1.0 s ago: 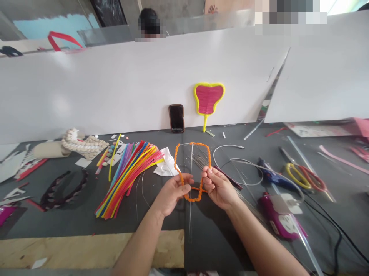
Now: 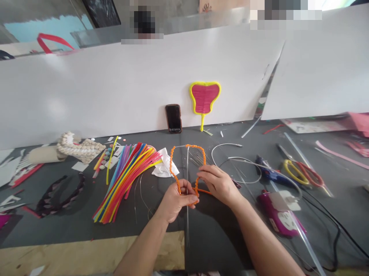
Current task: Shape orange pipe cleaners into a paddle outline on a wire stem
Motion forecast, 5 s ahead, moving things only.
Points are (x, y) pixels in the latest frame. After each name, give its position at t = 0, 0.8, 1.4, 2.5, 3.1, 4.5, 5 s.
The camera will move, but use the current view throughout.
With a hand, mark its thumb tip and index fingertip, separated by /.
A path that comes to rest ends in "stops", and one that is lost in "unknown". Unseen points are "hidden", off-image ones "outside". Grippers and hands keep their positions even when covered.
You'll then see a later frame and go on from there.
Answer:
orange paddle outline on wire stem: (187, 169) (186, 167) (190, 168) (193, 207) (196, 208) (161, 141) (162, 144)
left hand: (199, 197)/(191, 191) (199, 194)/(191, 190) (202, 198)/(193, 193) (192, 178)/(189, 182) (199, 175)/(196, 180) (182, 180)/(183, 178) (182, 180)/(182, 180)
right hand: (204, 177)/(195, 176) (208, 167)/(202, 165) (212, 164)/(205, 163) (201, 173)/(194, 177) (201, 177)/(196, 178) (182, 197)/(184, 202) (183, 198)/(183, 201)

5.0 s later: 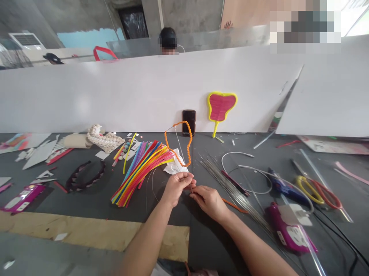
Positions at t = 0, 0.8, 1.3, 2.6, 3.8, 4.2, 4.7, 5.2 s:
orange paddle outline on wire stem: (179, 142) (182, 135) (184, 167) (201, 156) (187, 162) (183, 159) (183, 159) (190, 162)
single orange pipe cleaner: (231, 205) (231, 205) (214, 196) (219, 189) (219, 191) (211, 187) (220, 195) (218, 198)
left hand: (194, 177)/(193, 177) (199, 178)/(197, 179) (182, 217)/(179, 219) (198, 197)/(195, 173) (198, 182)/(197, 170) (195, 180)/(194, 168) (194, 181)/(193, 168) (199, 185)/(198, 170)
right hand: (193, 194)/(192, 197) (193, 189)/(197, 197) (218, 194)/(215, 192) (219, 170)/(214, 171) (220, 170)/(213, 167) (208, 183)/(202, 181) (212, 178)/(208, 176) (210, 180)/(207, 180)

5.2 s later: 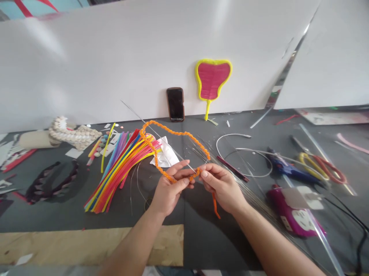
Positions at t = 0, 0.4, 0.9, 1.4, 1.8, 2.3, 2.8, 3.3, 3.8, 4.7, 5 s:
orange paddle outline on wire stem: (176, 152) (185, 156) (177, 156) (177, 153) (177, 153) (177, 153) (175, 152) (177, 152) (178, 151) (174, 150) (174, 151)
single orange pipe cleaner: (213, 193) (210, 199) (208, 201) (208, 202) (208, 202) (209, 202) (206, 195) (206, 221) (238, 205) (234, 204) (236, 206)
left hand: (190, 179)/(188, 161) (198, 195)/(193, 162) (194, 182)/(196, 174) (193, 179)/(194, 174) (194, 180)/(194, 174) (193, 180)/(193, 176) (188, 176)/(187, 171) (188, 178)/(189, 173) stops
right hand: (202, 171)/(199, 172) (206, 170)/(206, 173) (198, 174)/(198, 178) (198, 175)/(196, 176) (198, 175)/(197, 177) (198, 174)/(195, 178) (198, 176)/(192, 177) (195, 185)/(190, 179) (200, 178)/(197, 174) (198, 182)/(194, 179) (199, 181)/(194, 179)

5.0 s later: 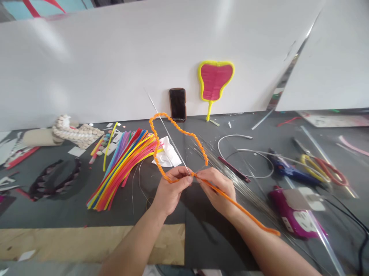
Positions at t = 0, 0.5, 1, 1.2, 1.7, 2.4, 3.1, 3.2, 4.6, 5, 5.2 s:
orange paddle outline on wire stem: (177, 150) (182, 150) (185, 151) (186, 151) (185, 150) (176, 148) (182, 148) (182, 148) (187, 151) stops
single orange pipe cleaner: (238, 205) (238, 216) (183, 152) (201, 146) (190, 148) (187, 154) (197, 179) (198, 180) (224, 151) (246, 172) (237, 159)
left hand: (193, 178)/(191, 173) (195, 178)/(194, 176) (197, 180)/(195, 176) (198, 180)/(196, 176) (196, 179)/(194, 176) (188, 176)/(187, 173) (195, 182)/(194, 179) (195, 183)/(194, 180) (198, 184)/(197, 182) (194, 181)/(193, 179) (195, 183)/(193, 181)
right hand: (201, 181)/(197, 178) (204, 176)/(199, 177) (202, 173)/(201, 176) (204, 174)/(201, 177) (203, 174)/(196, 172) (204, 177)/(202, 169) (200, 180)/(198, 184) (201, 180)/(200, 188) (201, 178)/(205, 183) (204, 181)/(203, 175) (204, 178)/(201, 176)

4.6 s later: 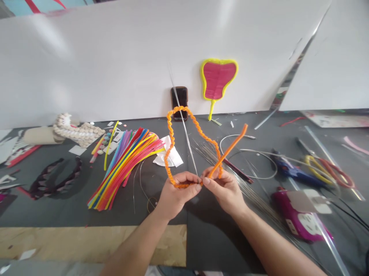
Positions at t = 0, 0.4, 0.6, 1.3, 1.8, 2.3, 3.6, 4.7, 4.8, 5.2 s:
orange paddle outline on wire stem: (190, 151) (188, 152) (189, 152) (196, 156) (198, 159) (201, 161) (193, 156) (183, 146) (179, 148) (184, 148)
single orange pipe cleaner: (228, 152) (251, 173) (241, 160) (229, 156) (235, 162) (222, 159) (236, 169) (239, 181) (238, 178) (230, 165)
left hand: (201, 185)/(200, 183) (197, 182)/(195, 179) (198, 184)/(196, 181) (203, 187)/(201, 185) (199, 190)/(199, 188) (201, 194)/(201, 190) (198, 188)/(198, 186) (195, 179)/(195, 178) (193, 177)/(191, 174) (195, 178)/(194, 177)
right hand: (205, 179)/(208, 183) (207, 182)/(206, 175) (208, 179)/(204, 177) (210, 177)/(214, 177) (218, 180)/(210, 174) (212, 179)/(211, 182) (209, 192)/(209, 182) (205, 178)/(207, 177) (205, 179)/(203, 175) (208, 176)/(206, 176)

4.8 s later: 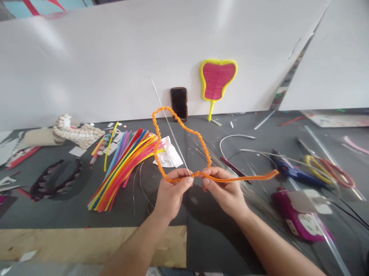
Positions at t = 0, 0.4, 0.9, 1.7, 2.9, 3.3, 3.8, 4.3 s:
orange paddle outline on wire stem: (179, 149) (184, 149) (192, 150) (196, 156) (210, 158) (190, 149) (182, 147) (179, 144)
single orange pipe cleaner: (238, 179) (230, 165) (208, 150) (210, 158) (206, 158) (209, 166) (216, 166) (203, 175)
left hand: (192, 178)/(191, 175) (195, 179)/(194, 177) (200, 184)/(200, 184) (202, 187)/(200, 184) (204, 191)/(208, 191) (197, 182)/(196, 180) (190, 175)/(189, 173) (188, 172)/(187, 170)
right hand: (205, 180)/(203, 175) (207, 177)/(205, 176) (208, 174)/(212, 157) (211, 178)/(213, 171) (210, 173)/(207, 158) (211, 171)/(203, 165) (206, 175)/(201, 173) (205, 179)/(199, 177)

